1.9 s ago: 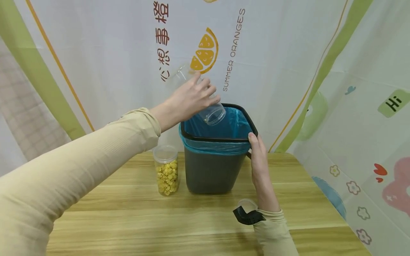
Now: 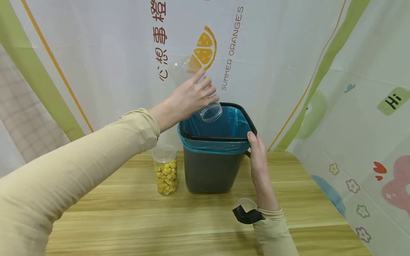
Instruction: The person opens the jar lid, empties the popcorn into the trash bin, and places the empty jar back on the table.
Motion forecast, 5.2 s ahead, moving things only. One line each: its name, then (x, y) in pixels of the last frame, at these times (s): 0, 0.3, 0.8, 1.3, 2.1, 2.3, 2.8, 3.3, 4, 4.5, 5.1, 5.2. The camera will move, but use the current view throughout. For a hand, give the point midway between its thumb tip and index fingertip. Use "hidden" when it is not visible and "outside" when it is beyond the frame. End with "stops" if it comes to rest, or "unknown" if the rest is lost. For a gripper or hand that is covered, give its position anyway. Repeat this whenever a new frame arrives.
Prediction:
empty clear plastic jar: (195, 89) (192, 92) (200, 89) (215, 91) (224, 95) (223, 94) (211, 85) (175, 86) (124, 113) (122, 135) (132, 149) (133, 150)
left hand: (202, 97) (201, 97) (207, 97) (214, 100) (214, 106) (213, 105) (211, 95) (183, 90) (136, 111) (132, 133) (137, 150) (138, 151)

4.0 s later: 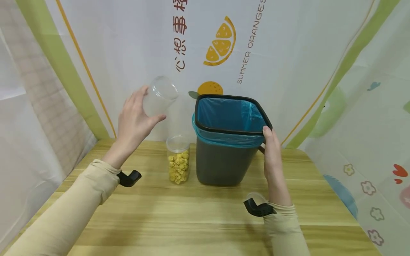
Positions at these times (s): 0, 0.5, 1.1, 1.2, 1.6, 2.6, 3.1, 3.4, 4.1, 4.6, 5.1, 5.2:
empty clear plastic jar: (158, 100) (150, 121) (155, 137) (156, 138) (158, 142) (159, 138) stops
clear jar of popcorn: (178, 160) (178, 160) (178, 160) (178, 160) (178, 160) (178, 160) (178, 160) (178, 160) (179, 157) (178, 156) (172, 146) (173, 145)
clear plastic jar lid: (177, 143) (177, 143) (177, 143) (177, 143) (177, 143) (177, 143) (177, 143) (177, 143) (178, 141) (178, 140) (171, 129) (172, 127)
left hand: (154, 101) (148, 123) (152, 140) (152, 141) (153, 144) (142, 137) (153, 144) (166, 149) (176, 156) (175, 156) (171, 146) (171, 145)
right hand: (261, 123) (261, 123) (260, 123) (260, 123) (260, 124) (260, 123) (260, 123) (259, 122) (260, 123) (263, 122) (274, 120) (276, 120)

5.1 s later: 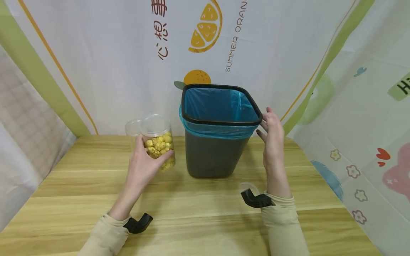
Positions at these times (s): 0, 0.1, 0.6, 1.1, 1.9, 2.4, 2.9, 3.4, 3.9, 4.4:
clear jar of popcorn: (159, 142) (160, 141) (162, 135) (182, 136) (197, 149) (197, 151) (194, 152) stops
clear plastic jar lid: (156, 124) (157, 122) (165, 114) (193, 116) (220, 136) (224, 140) (223, 142) stops
left hand: (157, 143) (157, 141) (161, 134) (180, 137) (196, 149) (198, 153) stops
right hand: (264, 110) (267, 110) (275, 109) (271, 110) (240, 119) (221, 127) (216, 132) stops

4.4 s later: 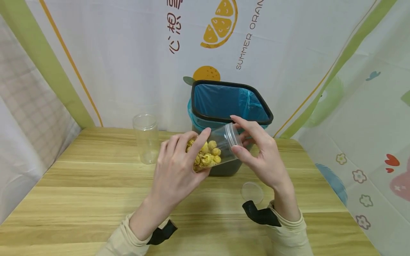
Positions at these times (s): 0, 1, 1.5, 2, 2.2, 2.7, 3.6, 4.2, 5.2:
right hand: (229, 131) (230, 138) (233, 132) (230, 137) (230, 139) (233, 132) (231, 140) (231, 136) (237, 139)

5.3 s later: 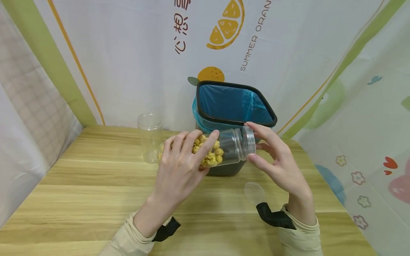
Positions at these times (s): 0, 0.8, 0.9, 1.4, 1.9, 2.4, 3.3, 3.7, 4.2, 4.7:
clear plastic jar lid: (250, 143) (251, 152) (251, 154) (257, 162) (264, 173) (269, 181) (271, 187) stops
left hand: (211, 150) (209, 148) (209, 147) (207, 145) (208, 145) (208, 145) (208, 144) (206, 143) stops
right hand: (246, 141) (252, 149) (253, 151) (256, 165) (260, 174) (264, 182) (266, 192) (266, 183) (268, 161) (269, 140)

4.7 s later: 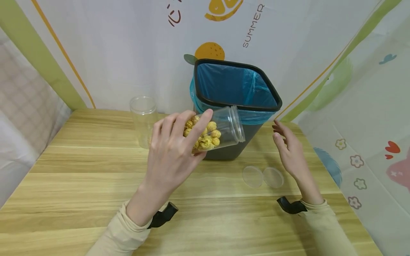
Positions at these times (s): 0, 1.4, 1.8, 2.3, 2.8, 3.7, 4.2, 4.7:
clear jar of popcorn: (199, 132) (198, 132) (198, 130) (191, 126) (187, 108) (203, 68) (205, 64) (208, 61)
left hand: (205, 131) (204, 131) (203, 129) (196, 125) (191, 105) (213, 66) (216, 62) (216, 58)
right hand: (272, 126) (270, 98) stops

